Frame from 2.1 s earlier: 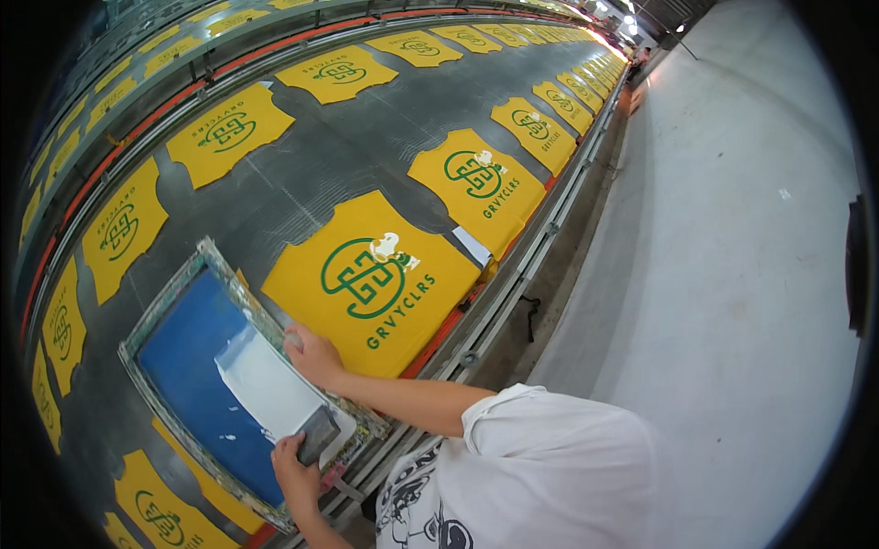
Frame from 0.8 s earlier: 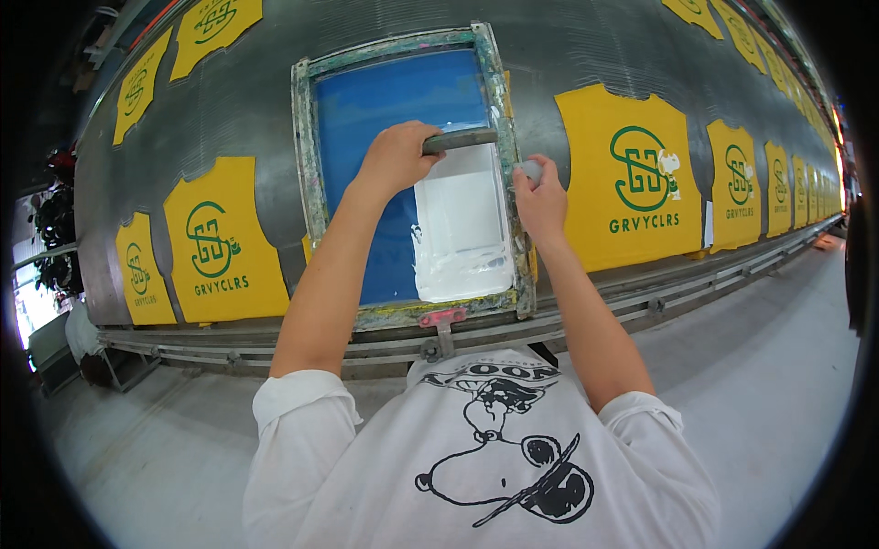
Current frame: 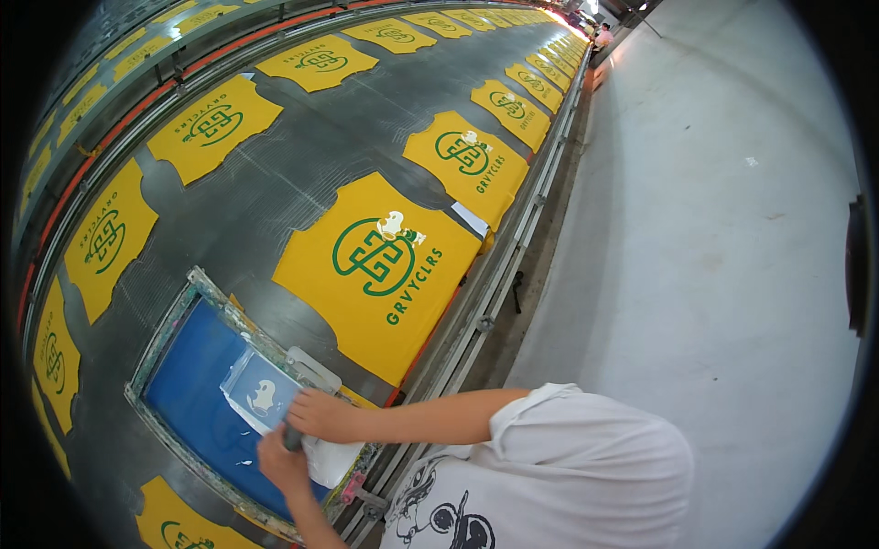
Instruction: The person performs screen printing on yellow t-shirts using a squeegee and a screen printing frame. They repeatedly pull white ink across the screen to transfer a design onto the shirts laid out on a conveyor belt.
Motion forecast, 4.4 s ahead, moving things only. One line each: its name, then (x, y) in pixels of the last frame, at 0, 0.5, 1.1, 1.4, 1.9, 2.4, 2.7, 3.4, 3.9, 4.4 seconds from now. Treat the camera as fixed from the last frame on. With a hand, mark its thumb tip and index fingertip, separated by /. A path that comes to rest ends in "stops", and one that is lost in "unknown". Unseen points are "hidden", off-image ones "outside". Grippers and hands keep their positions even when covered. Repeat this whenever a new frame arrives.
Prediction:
blue screen printing frame: (244, 409) (244, 409) (244, 409) (244, 409) (244, 409) (254, 418) (256, 423) (251, 433) (201, 514) (194, 541)
gray squeegee: (293, 432) (229, 374) (286, 410) (254, 387) (336, 454) (354, 453) (296, 414) (355, 450) (282, 538) outside
left hand: (291, 439)/(282, 425) (246, 378)/(236, 386) (298, 421)/(284, 421) (262, 394)/(253, 390) (342, 474)/(322, 460) (365, 480)/(345, 458) (300, 426)/(293, 415) (368, 473)/(349, 449) outside/(276, 540) outside
right hand: (305, 425)/(300, 419) (250, 369)/(248, 365) (300, 405)/(294, 395) (267, 384)/(262, 374) (326, 420)/(321, 395) (301, 369)/(304, 347) (309, 352)/(310, 340) (306, 347)/(307, 331) (226, 463)/(225, 445) (216, 507)/(212, 489)

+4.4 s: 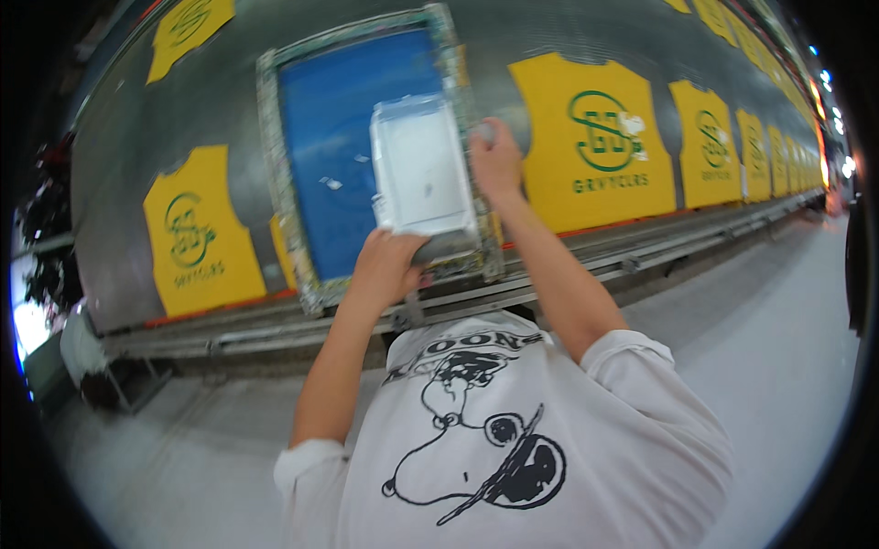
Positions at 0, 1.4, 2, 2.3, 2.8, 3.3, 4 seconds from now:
blue screen printing frame: (374, 154) (368, 153) (368, 153) (368, 153) (368, 153) (376, 152) (289, 173)
gray squeegee: (439, 247) (417, 146) (429, 215) (406, 101) (431, 209) (418, 118) (350, 253)
left hand: (421, 265)/(425, 238) (411, 168)/(404, 159) (423, 226)/(415, 215) (404, 120)/(399, 111) (422, 227)/(417, 211) (400, 139)/(412, 120) (330, 278)/(337, 242)
right hand: (476, 135)/(486, 121) (432, 157)/(434, 144) (446, 216)/(447, 204) (422, 112)/(425, 98) (459, 191)/(469, 170) (484, 124)/(491, 122) (395, 120)/(410, 109)

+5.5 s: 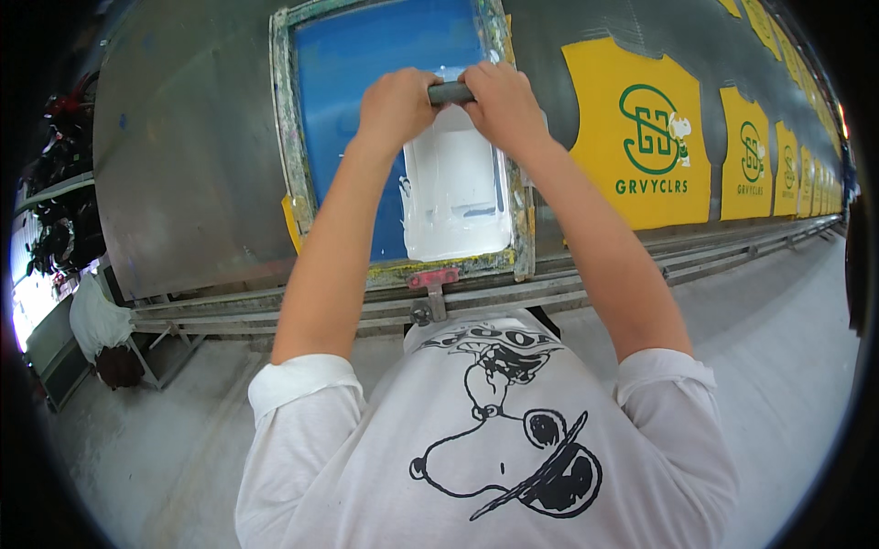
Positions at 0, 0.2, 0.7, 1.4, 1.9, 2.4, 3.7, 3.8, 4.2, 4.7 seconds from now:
blue screen printing frame: (398, 130) (398, 130) (398, 130) (398, 130) (398, 130) (398, 130) (429, 102) (436, 100) (365, 127) (292, 143)
gray squeegee: (449, 93) (464, 200) (449, 77) (444, 66) (465, 229) (469, 180) (369, 219) (379, 220) (282, 208) (221, 200)
left hand: (436, 109)/(439, 94) (440, 212)/(453, 187) (442, 98)/(435, 89) (440, 88)/(427, 79) (444, 243)/(457, 211) (453, 201)/(454, 182) (322, 228)/(339, 214) (325, 224)/(355, 208) (220, 227)/(258, 206) (193, 214)/(209, 199)
right hand: (464, 108)/(468, 92) (480, 209)/(480, 199) (463, 93)/(467, 82) (458, 85)/(467, 70) (478, 248)/(483, 226) (531, 116)/(547, 104) (619, 110)/(609, 115) (635, 121)/(624, 124) (546, 102)/(538, 106) (379, 115)/(393, 108)

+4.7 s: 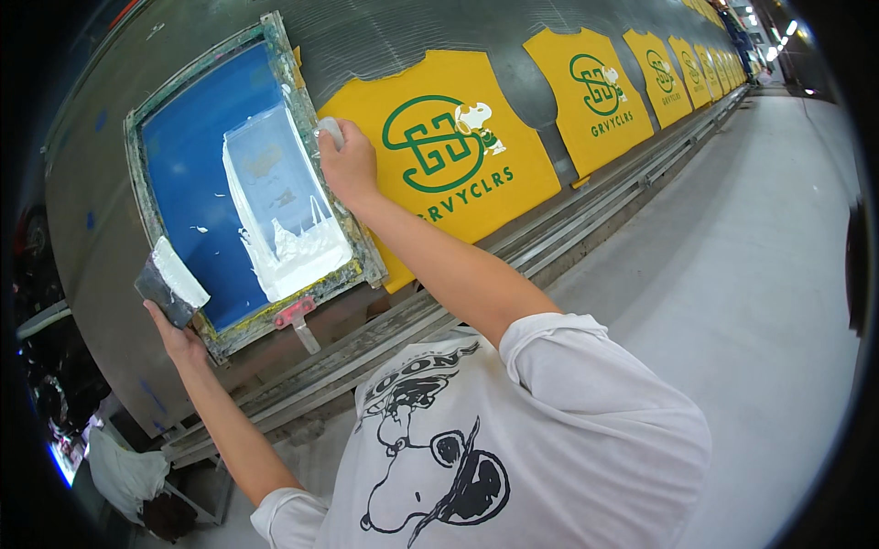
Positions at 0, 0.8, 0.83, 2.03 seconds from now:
blue screen printing frame: (236, 189) (198, 205) stops
gray squeegee: (172, 283) (190, 322) stops
left hand: (145, 302)/(159, 286) (167, 343)/(176, 316) stops
right hand: (323, 133)/(333, 127) (276, 378)/(314, 447) (282, 371)/(317, 435) (302, 243)/(308, 233)

